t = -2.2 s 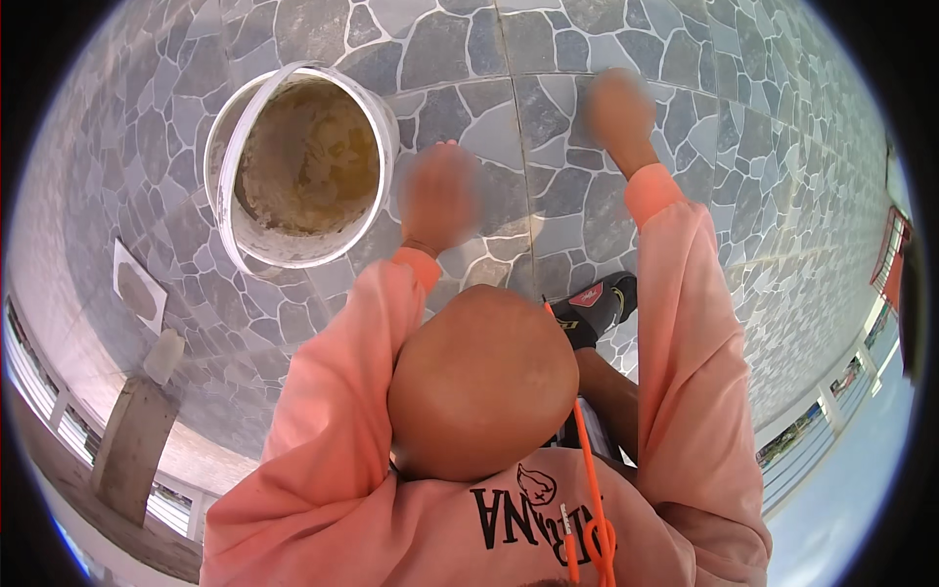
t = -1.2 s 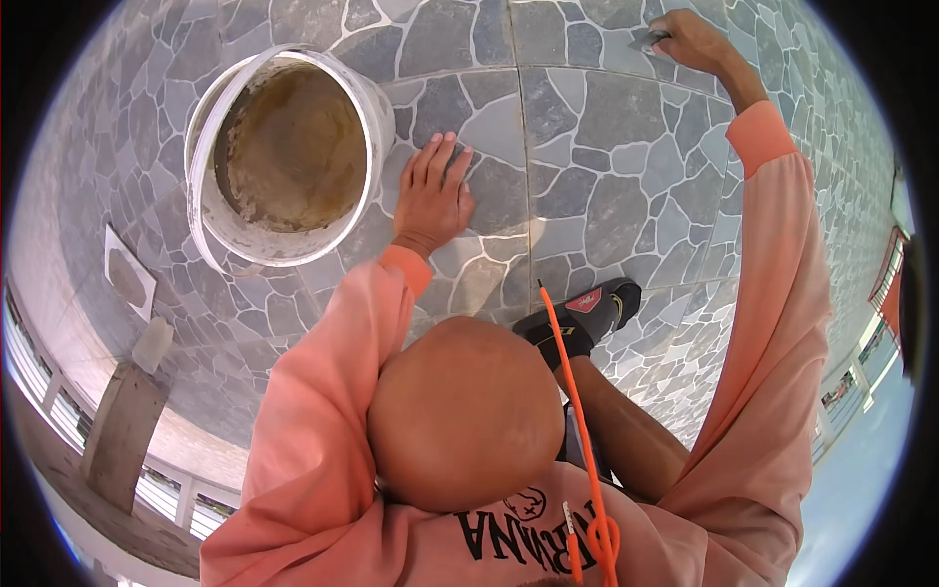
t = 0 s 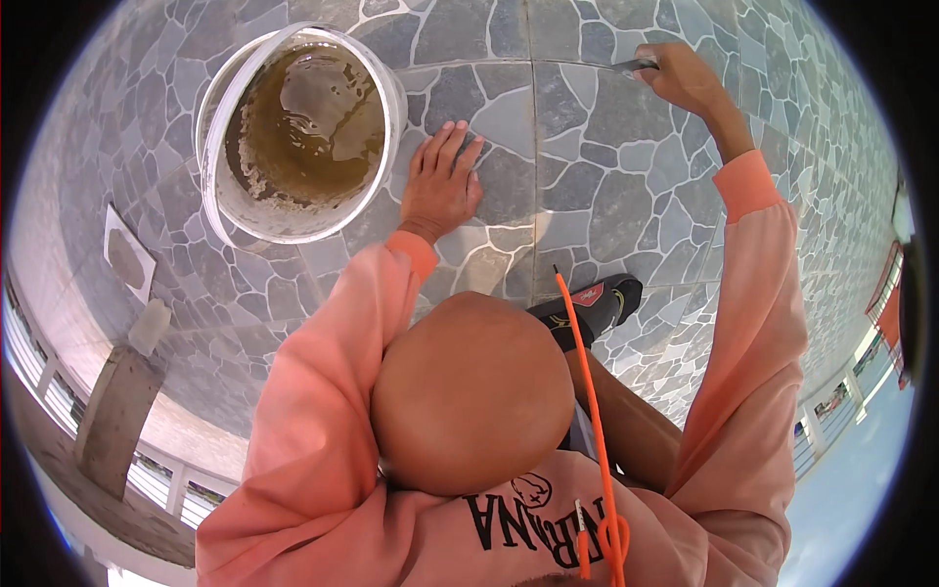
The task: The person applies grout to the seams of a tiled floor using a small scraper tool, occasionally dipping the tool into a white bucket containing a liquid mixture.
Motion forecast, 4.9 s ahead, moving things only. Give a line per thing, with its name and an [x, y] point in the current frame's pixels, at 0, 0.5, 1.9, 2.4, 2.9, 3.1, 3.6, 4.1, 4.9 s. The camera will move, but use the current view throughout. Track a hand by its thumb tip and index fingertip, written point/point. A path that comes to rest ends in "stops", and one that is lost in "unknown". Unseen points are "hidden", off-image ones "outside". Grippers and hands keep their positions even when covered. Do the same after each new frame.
flat metal scraper: [632, 66] [579, 190] [567, 194] [553, 178] [565, 171] [559, 156] [564, 130] [559, 196] [560, 247]
right hand: [641, 76]/[634, 63] [567, 157]/[581, 146] [562, 153]/[570, 152] [549, 131]/[558, 123] [565, 124]/[576, 120] [545, 108]/[559, 99] [557, 84]/[575, 77] [547, 158]/[561, 153] [564, 218]/[568, 217]

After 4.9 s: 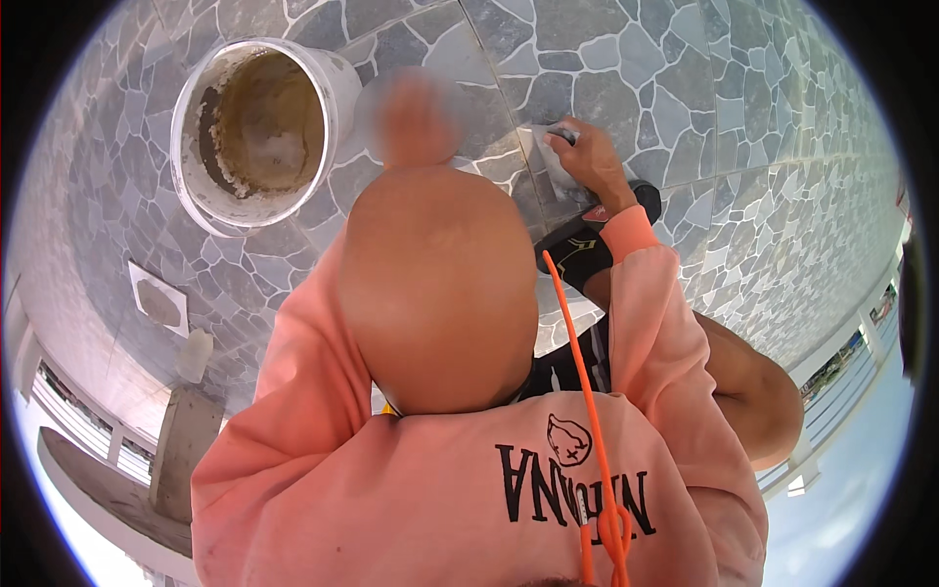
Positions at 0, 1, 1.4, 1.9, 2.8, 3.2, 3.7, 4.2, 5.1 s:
flat metal scraper: [555, 166] [532, 210] [548, 212] [529, 177] [524, 95] [516, 91] hidden hidden [514, 110]
right hand: [547, 136]/[553, 135] [498, 176]/[506, 160] [499, 180]/[510, 159] [473, 152]/[482, 139] [452, 72]/[466, 56] [437, 72]/[454, 51] [442, 61]/[462, 41] [452, 63]/[463, 43] [438, 102]/[443, 89]

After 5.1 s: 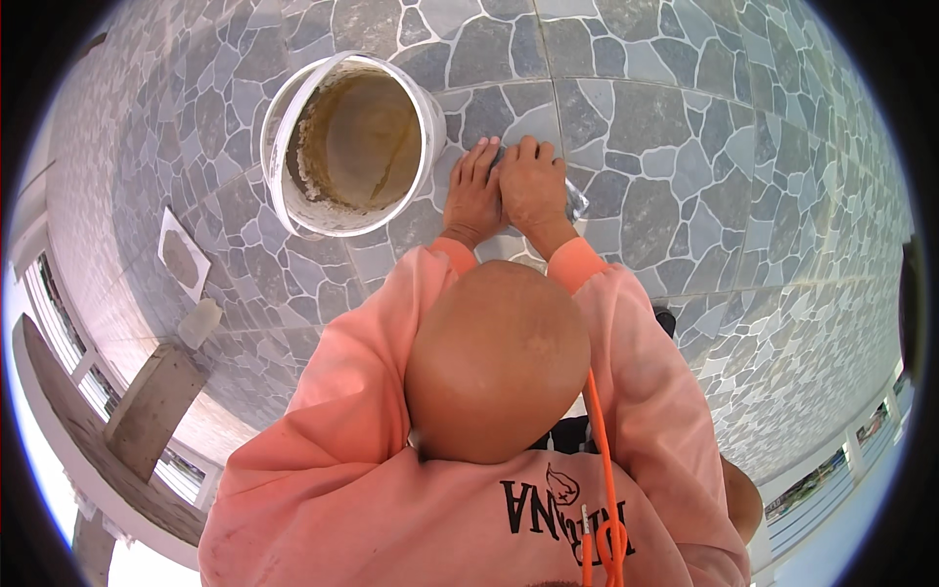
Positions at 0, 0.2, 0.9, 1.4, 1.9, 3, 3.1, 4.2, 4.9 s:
flat metal scraper: [572, 197] [552, 126] [548, 98] [540, 111] [541, 77] [563, 56] [564, 64] [527, 61] [592, 12]
right hand: [508, 170]/[516, 159] [539, 135]/[549, 123] [557, 72]/[567, 86] [553, 67]/[562, 80] [556, 52]/[563, 62] [561, 31]/[580, 45] [563, 35]/[583, 47] [517, 49]/[527, 47] outside

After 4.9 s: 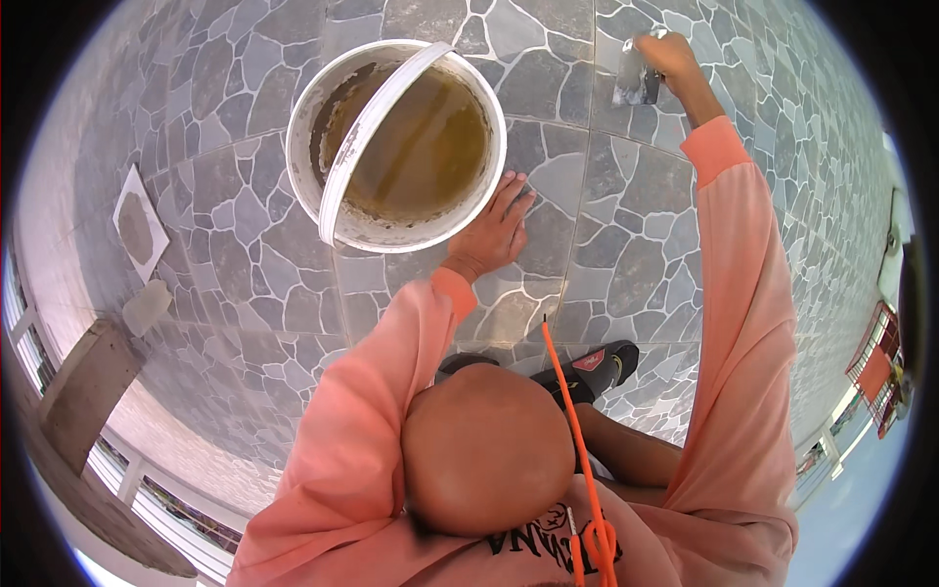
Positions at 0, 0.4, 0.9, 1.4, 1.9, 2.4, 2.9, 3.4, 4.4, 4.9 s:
flat metal scraper: [637, 73] [623, 87] [611, 66] [640, 73] [588, 95] [592, 103] [548, 93] [611, 162] [733, 208] [729, 203]
left hand: [518, 222]/[532, 195] [519, 222]/[532, 195] [525, 221]/[538, 194] [525, 221]/[538, 194] [518, 217]/[533, 191] [494, 326]/[503, 310] [494, 361]/[493, 349] [580, 365]/[584, 340] [524, 291]/[527, 289] [521, 291]/[525, 293]
right hand: [631, 50]/[640, 61] [610, 58]/[633, 71] [605, 32]/[619, 45] [620, 43]/[637, 56] [593, 101]/[591, 87] [596, 103]/[590, 79] [565, 102]/[557, 93] [573, 176]/[575, 152] [726, 221]/[729, 214] [725, 217]/[732, 213]

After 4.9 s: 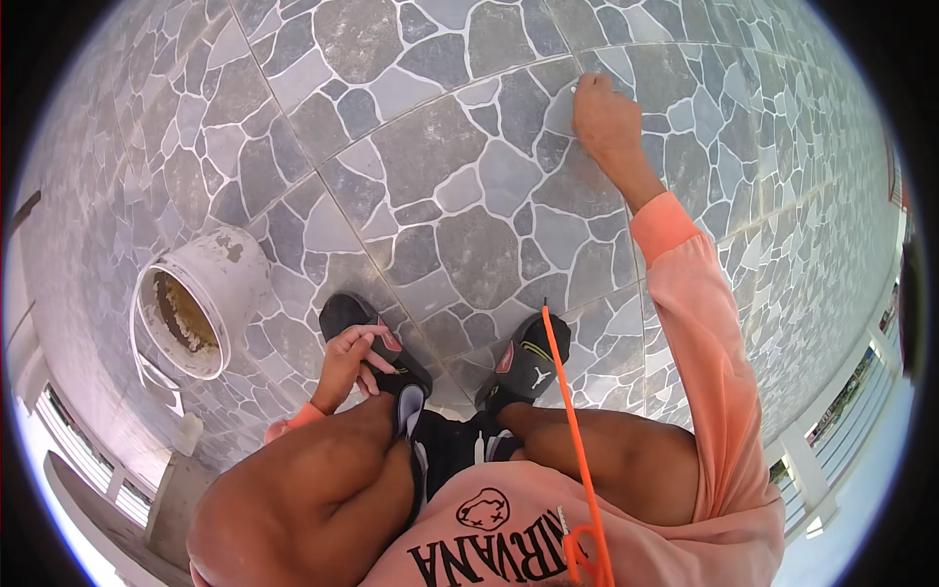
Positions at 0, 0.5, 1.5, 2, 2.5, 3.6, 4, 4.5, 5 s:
flat metal scraper: [577, 88] [549, 122] [554, 112] [557, 108] [574, 58] [627, 21] [607, 25] [597, 35] [523, 19]
right hand: [585, 106]/[590, 96] [569, 121]/[571, 111] [574, 111]/[582, 104] [567, 123]/[573, 114] [574, 85]/[578, 72] [601, 1]/outside [576, 9]/[589, 8] [571, 7]/[583, 6] outside

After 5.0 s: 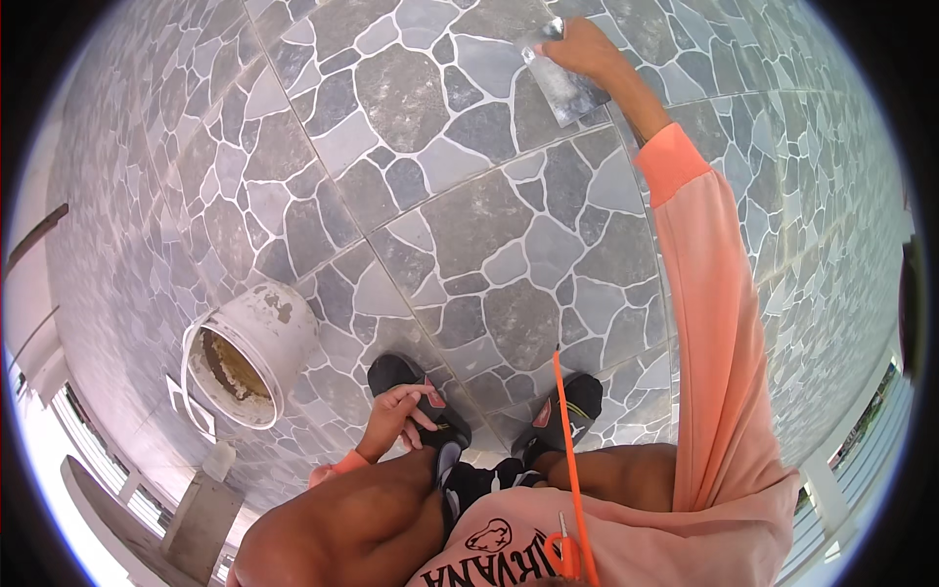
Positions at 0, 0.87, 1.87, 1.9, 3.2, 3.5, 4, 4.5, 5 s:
flat metal scraper: [563, 76] [612, 345] [549, 391] [548, 391] [566, 376] [565, 380] [570, 375] [577, 364] [631, 365]
left hand: [413, 394]/[430, 390] [429, 380]/[437, 373] [542, 370]/[528, 371] [540, 370]/[527, 371] [539, 379]/[529, 376] [551, 359]/[537, 357] [544, 371]/[530, 366] [527, 374]/[516, 373] [503, 369]/[496, 368]
right hand: [539, 55]/[557, 48] [618, 351]/[625, 354] [565, 386]/[547, 365] [564, 383]/[546, 363] [597, 353]/[573, 338] [592, 354]/[569, 338] [595, 349]/[574, 336] [604, 345]/[585, 334] [640, 377]/[649, 355]

